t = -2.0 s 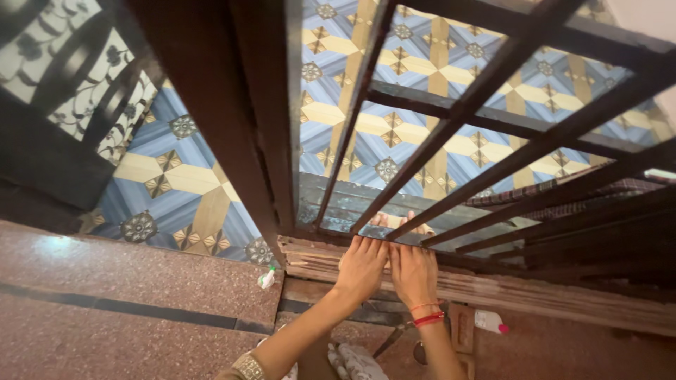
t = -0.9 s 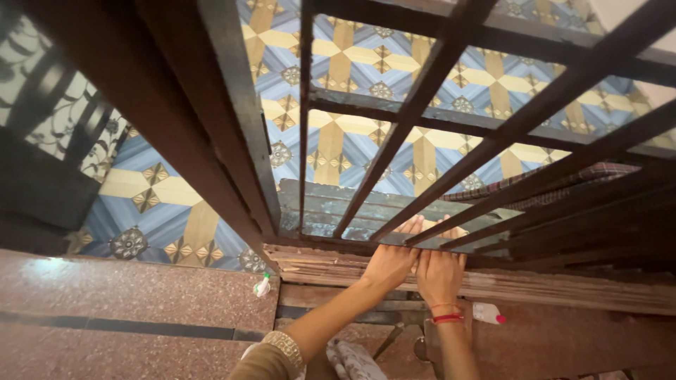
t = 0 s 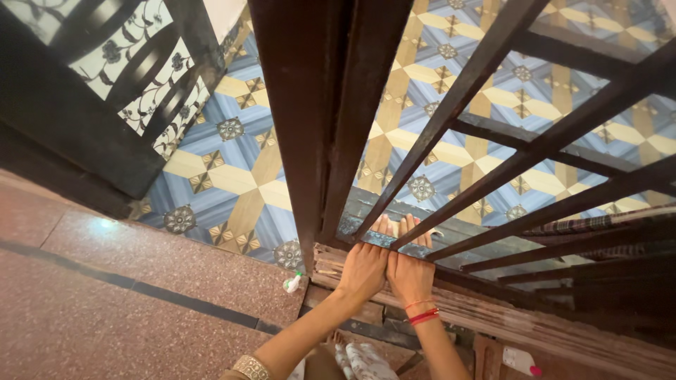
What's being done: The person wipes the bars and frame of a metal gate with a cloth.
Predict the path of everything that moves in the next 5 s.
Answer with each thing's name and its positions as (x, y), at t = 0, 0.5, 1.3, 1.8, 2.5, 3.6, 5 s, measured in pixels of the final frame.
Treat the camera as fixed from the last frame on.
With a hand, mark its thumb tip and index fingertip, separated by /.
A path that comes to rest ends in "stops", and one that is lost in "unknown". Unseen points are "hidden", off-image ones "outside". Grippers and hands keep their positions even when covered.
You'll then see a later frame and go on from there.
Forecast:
beige cloth: (397, 232) (417, 242) (497, 267) (493, 266) (442, 251) (380, 235) (485, 267)
left hand: (382, 260)/(387, 227) (407, 275)/(409, 243) (490, 282)/(497, 255) (491, 284)/(488, 258) (436, 276)/(428, 242) (366, 263)/(356, 240) (384, 218)/(382, 209)
right hand: (394, 245)/(402, 219) (418, 261)/(423, 234) (497, 283)/(510, 262) (494, 285)/(511, 264) (443, 271)/(453, 249) (361, 241)/(368, 213) (455, 264)/(469, 246)

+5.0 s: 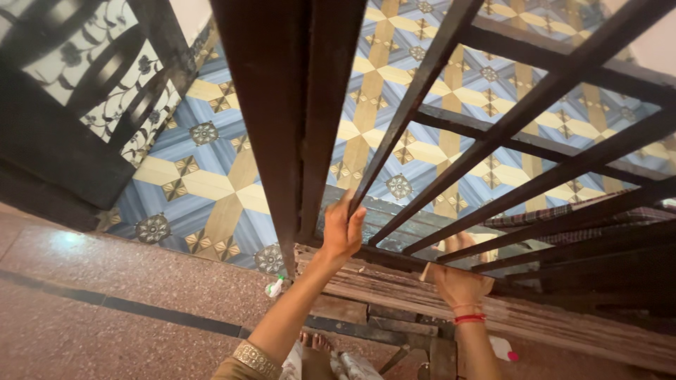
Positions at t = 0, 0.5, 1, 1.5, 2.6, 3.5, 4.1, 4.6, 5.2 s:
beige cloth: (463, 251) (392, 230) (398, 233) (404, 241) (386, 233) (419, 246) (388, 232) (400, 238) (435, 270)
left hand: (364, 207)/(362, 199) (366, 205)/(358, 204) (364, 205)/(359, 198) (364, 204)/(358, 197) (368, 201)/(360, 201) (373, 201)/(366, 202) (390, 194)/(383, 186) (375, 188)/(372, 190) (368, 194)/(371, 191)
right hand: (435, 250)/(447, 233) (359, 241)/(368, 220) (370, 243)/(379, 217) (380, 245)/(397, 227) (359, 257)/(356, 244) (409, 267)/(415, 256) (364, 243)/(378, 215) (394, 255)/(395, 233) (452, 288)/(451, 268)

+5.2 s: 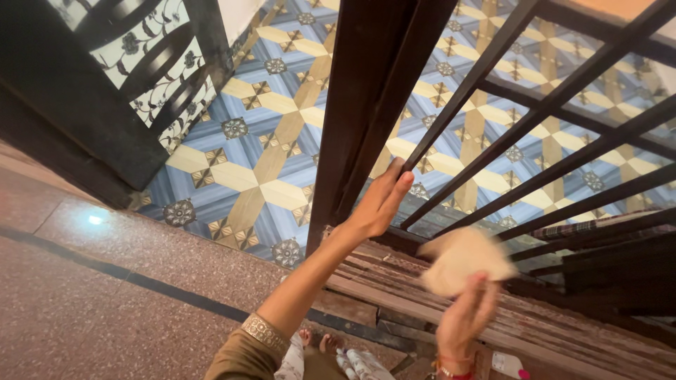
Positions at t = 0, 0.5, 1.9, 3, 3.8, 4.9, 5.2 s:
beige cloth: (465, 261) (458, 159) (562, 165) (519, 259) (572, 178) (578, 281) outside
right hand: (482, 278)/(481, 260) (449, 177)/(460, 152) (540, 183)/(572, 160) (513, 272)/(519, 248) (580, 209)/(552, 204) (599, 291)/(620, 277) outside

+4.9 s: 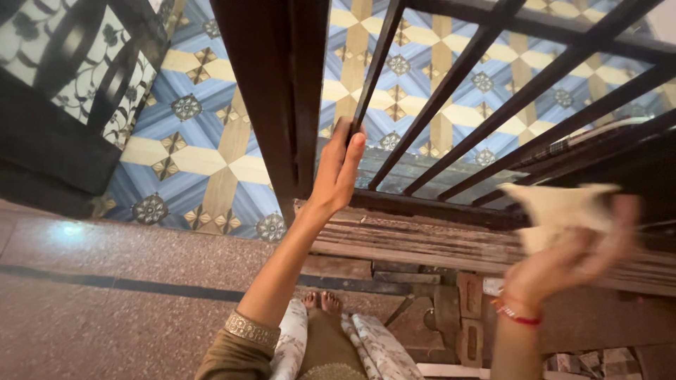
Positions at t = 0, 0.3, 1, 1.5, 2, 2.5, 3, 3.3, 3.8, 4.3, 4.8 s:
beige cloth: (560, 214) (671, 117) (502, 187) (658, 193) (603, 182) (481, 266) (522, 239) (492, 228) (441, 198) (388, 178) (383, 176)
right hand: (581, 221)/(601, 203) (673, 126)/(661, 117) (490, 197)/(496, 188) (662, 197)/outside (594, 168)/(604, 166) (493, 263)/(497, 256) (529, 242)/(516, 242) (480, 207)/(486, 202) (422, 209)/(428, 188) (356, 204)/(353, 186) (341, 196)/(343, 170)

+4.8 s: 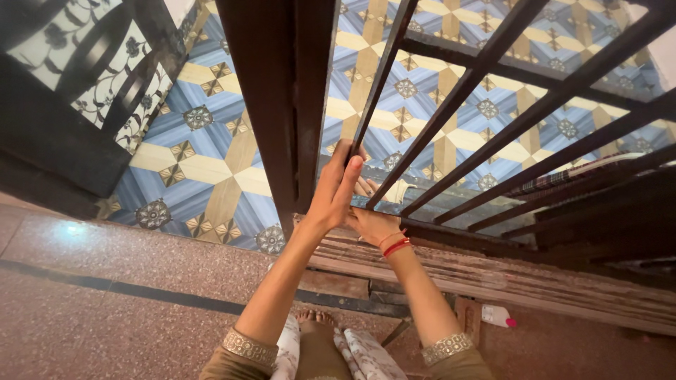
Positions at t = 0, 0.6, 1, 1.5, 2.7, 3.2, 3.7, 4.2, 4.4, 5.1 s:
beige cloth: (382, 196) (413, 212) (438, 227) (428, 217) (428, 209) (465, 217) (392, 196) (386, 199) (413, 212) (407, 216)
right hand: (340, 214)/(344, 188) (389, 230)/(394, 203) (426, 248)/(438, 224) (416, 226)/(427, 204) (406, 219)/(418, 192) (446, 216)/(454, 200) (360, 211)/(375, 183) (364, 218)/(371, 190) (388, 231)/(401, 199) (373, 232)/(379, 216)

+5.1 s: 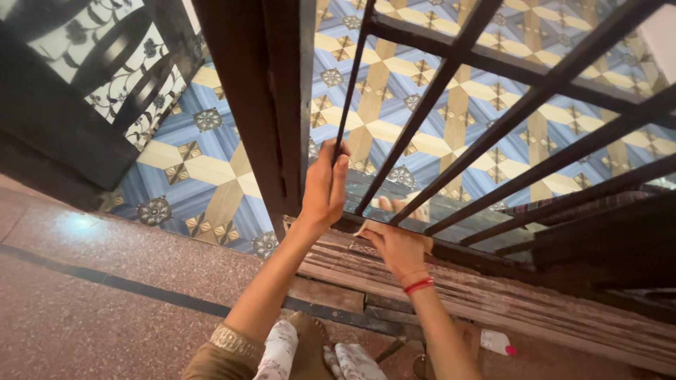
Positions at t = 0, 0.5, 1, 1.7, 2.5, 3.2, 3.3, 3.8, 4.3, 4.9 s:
beige cloth: (397, 220) (360, 204) (417, 222) (445, 313) (637, 240) (501, 285) (502, 290) (493, 259) (413, 317) (434, 290)
left hand: (341, 155)/(345, 149) (342, 155)/(343, 148) (340, 155)/(343, 153) (334, 158)/(337, 155) stops
right hand: (362, 233)/(370, 218) (325, 223)/(335, 220) (391, 243)/(391, 233) (473, 319)/(467, 305) (586, 245)/(615, 219) (512, 285)/(510, 267) (521, 302)/(524, 283) (466, 251)/(479, 235) (420, 317)/(427, 308) (448, 302)/(459, 283)

